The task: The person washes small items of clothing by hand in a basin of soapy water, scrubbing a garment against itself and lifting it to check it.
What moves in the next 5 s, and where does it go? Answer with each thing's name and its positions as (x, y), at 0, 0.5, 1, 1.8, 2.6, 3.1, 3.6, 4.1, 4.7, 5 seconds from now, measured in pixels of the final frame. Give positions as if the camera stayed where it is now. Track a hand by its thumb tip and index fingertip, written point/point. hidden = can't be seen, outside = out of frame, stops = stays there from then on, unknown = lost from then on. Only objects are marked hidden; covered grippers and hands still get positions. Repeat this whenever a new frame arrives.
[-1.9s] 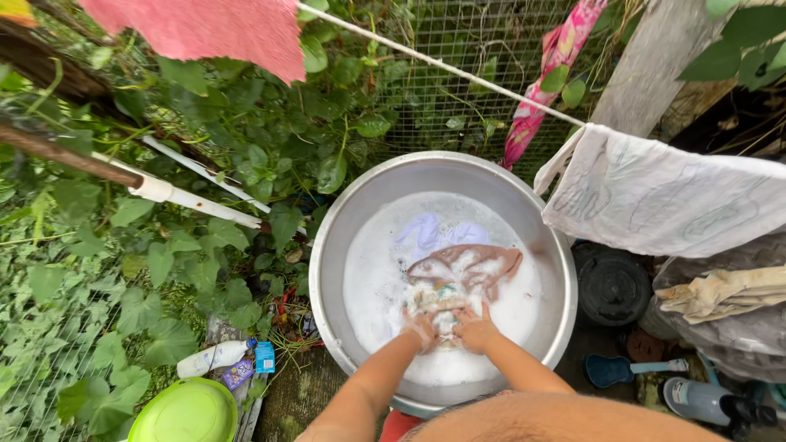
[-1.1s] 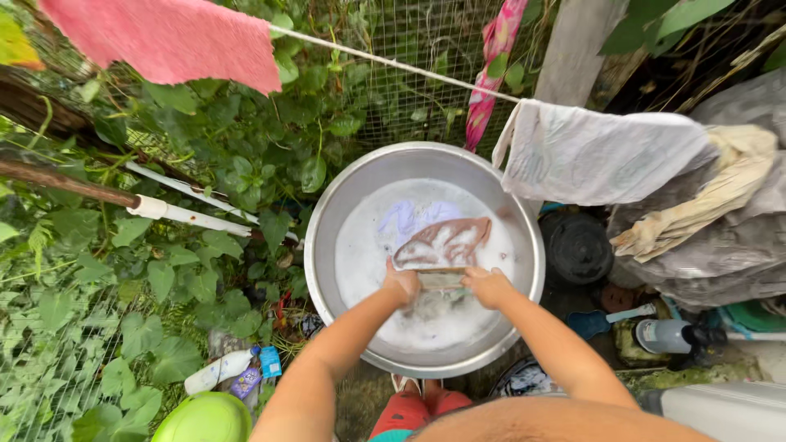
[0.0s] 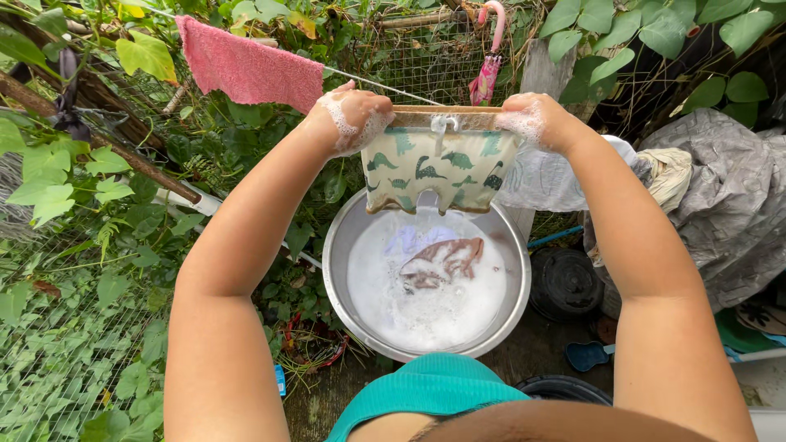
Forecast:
cream dinosaur-print shorts: (438, 160) (431, 171) (418, 214) (441, 240) (429, 270) (434, 296) (570, 385) (545, 347) (545, 347) hidden
left hand: (379, 122)/(386, 120) (398, 132)/(390, 135) (427, 203)/(404, 172) (454, 235)/(448, 219) (429, 246)/(422, 246) (448, 275)/(443, 275) (444, 278)/(440, 282) (426, 259)/(424, 259) (428, 307)/(427, 288) (453, 251)/(457, 253)
right hand: (499, 123)/(503, 124) (481, 131)/(486, 128) (408, 191)/(408, 177) (426, 258)/(429, 237) (428, 273)/(429, 267) (436, 306)/(442, 297) (548, 365)/(547, 367) (489, 277)/(496, 271) (434, 283)/(441, 271) (443, 237)/(449, 230)

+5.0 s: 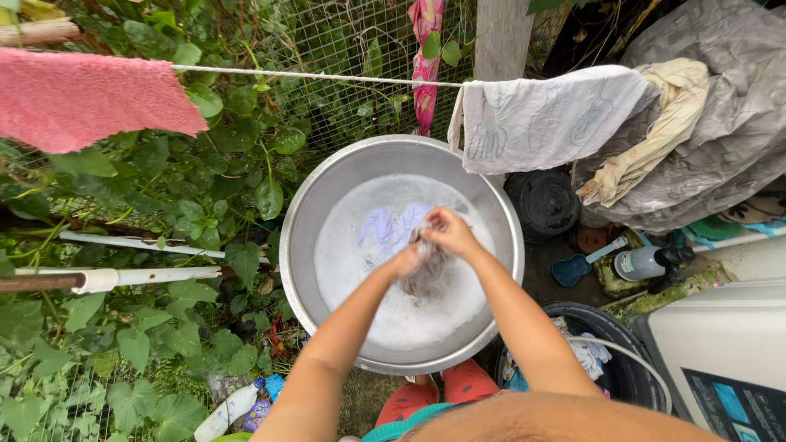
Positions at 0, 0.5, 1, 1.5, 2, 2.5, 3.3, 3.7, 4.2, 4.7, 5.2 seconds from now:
pinkish-brown garment: (425, 260) (413, 231) (402, 242) (417, 240) (414, 285) (410, 281) (401, 258) (401, 230) (413, 274) (419, 272) (400, 254)
left hand: (438, 250)/(442, 245) (365, 220)/(388, 206) (388, 219)/(400, 218) (379, 233)/(396, 232) (388, 275)/(396, 283) (370, 274)/(389, 272) (370, 286)/(370, 285) (361, 263)/(349, 238) (391, 297)/(385, 304) (398, 243)/(404, 242) (388, 236)/(380, 231)
right hand: (423, 236)/(427, 223) (424, 225)/(420, 197) (385, 218)/(387, 218) (456, 206)/(454, 209) (452, 231)/(452, 223) (433, 260)/(430, 259) (415, 213)/(412, 215) (444, 189)/(444, 188) (464, 247)/(463, 242) (440, 233)/(441, 233) (404, 220)/(403, 219)

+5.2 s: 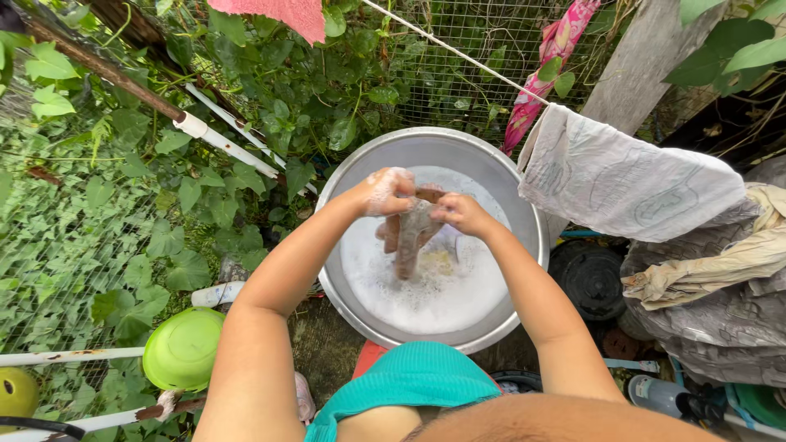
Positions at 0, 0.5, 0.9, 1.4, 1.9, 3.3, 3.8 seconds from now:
pinkish-brown garment: (411, 227) (433, 253) (443, 234) (413, 231) (449, 244) (446, 268) (444, 265)
left hand: (410, 209)/(407, 202) (431, 258)/(435, 254) (413, 224)/(446, 212) (377, 214)/(397, 200) (425, 225)/(438, 213) (436, 250)/(451, 241) (427, 236)/(426, 240)
right hand: (435, 209)/(436, 210) (410, 221)/(415, 212) (487, 241)/(480, 223) (448, 244)/(448, 245) (404, 236)/(408, 236) (438, 246)/(437, 243) (475, 243)/(491, 240)

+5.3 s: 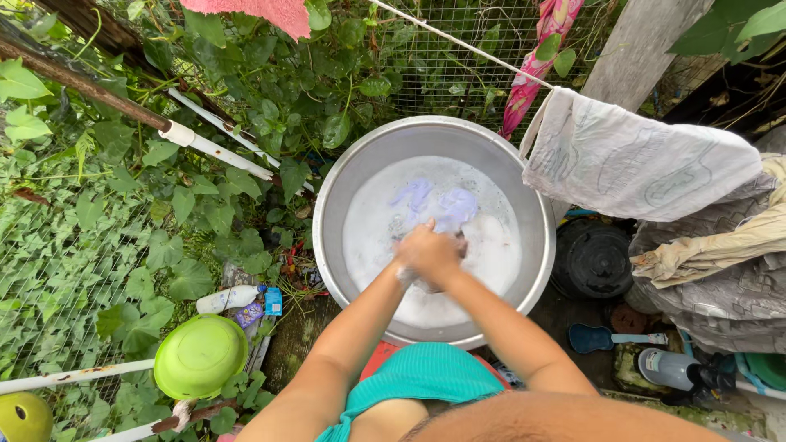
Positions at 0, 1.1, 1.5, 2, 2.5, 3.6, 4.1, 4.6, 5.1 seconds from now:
pinkish-brown garment: (442, 255) (434, 271) (443, 256) (440, 246) (436, 262) (443, 254) (426, 252) (449, 251) (457, 249)
left hand: (430, 225)/(436, 234) (430, 226)/(439, 234) (423, 215)/(433, 225) (422, 227)/(417, 235) (429, 291)/(432, 285) (429, 215)/(442, 216) (433, 218)/(442, 226) (434, 222)/(445, 228) (424, 210)/(427, 218)
right hand: (420, 234)/(420, 236) (422, 213)/(433, 225) (456, 192)/(461, 213) (474, 237)/(477, 233) (459, 300)/(452, 290) (457, 197)/(451, 203) (417, 216)/(422, 228) (470, 195)/(472, 214) (496, 227)/(496, 231)

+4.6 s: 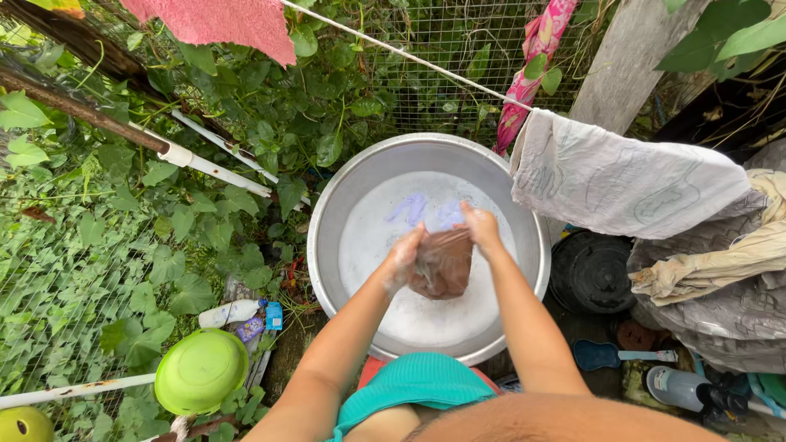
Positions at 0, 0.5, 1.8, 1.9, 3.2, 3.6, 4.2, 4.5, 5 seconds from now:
pinkish-brown garment: (441, 262) (446, 261) (435, 245) (434, 246) (423, 260) (444, 258) (398, 243) (382, 268) (403, 258)
left hand: (425, 232)/(436, 239) (411, 223)/(415, 231) (383, 235)/(391, 227) (387, 247)/(391, 230) (394, 240)/(412, 229) (423, 233)/(430, 230) (370, 224)/(395, 217) (357, 230)/(391, 230) (372, 226)/(402, 239)
right hand: (462, 205)/(465, 224) (486, 239)/(486, 243) (490, 228)/(489, 205) (487, 228)/(486, 205) (455, 274)/(455, 277) (405, 247)/(421, 256) (446, 260)/(440, 269) (444, 249)/(440, 243) (418, 233)/(428, 217)

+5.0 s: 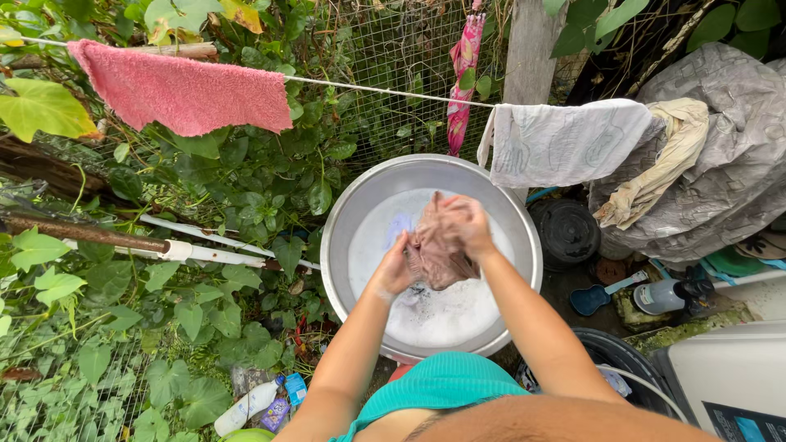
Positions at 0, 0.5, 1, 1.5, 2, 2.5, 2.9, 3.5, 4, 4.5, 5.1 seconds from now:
pinkish-brown garment: (442, 246) (434, 244) (436, 261) (424, 280) (415, 284) (413, 276) (414, 284) (418, 285) (418, 279) (420, 278) (416, 268)
left hand: (406, 231)/(432, 233) (431, 223)/(432, 212) (440, 257)/(437, 256) (442, 281)/(443, 281) (377, 293)/(380, 271) (399, 415)/(407, 398) (428, 440)/(425, 432) outside outside outside (430, 398)/(432, 385)
right hand: (450, 218)/(449, 205) (433, 195)/(436, 212) (405, 291)/(393, 254) (408, 286)/(401, 264) (404, 268)/(411, 264) (427, 279)/(437, 273) (427, 292)/(440, 285) (440, 298)/(450, 293) (443, 297)/(452, 292) (447, 303)/(458, 298) (489, 314)/(496, 306)

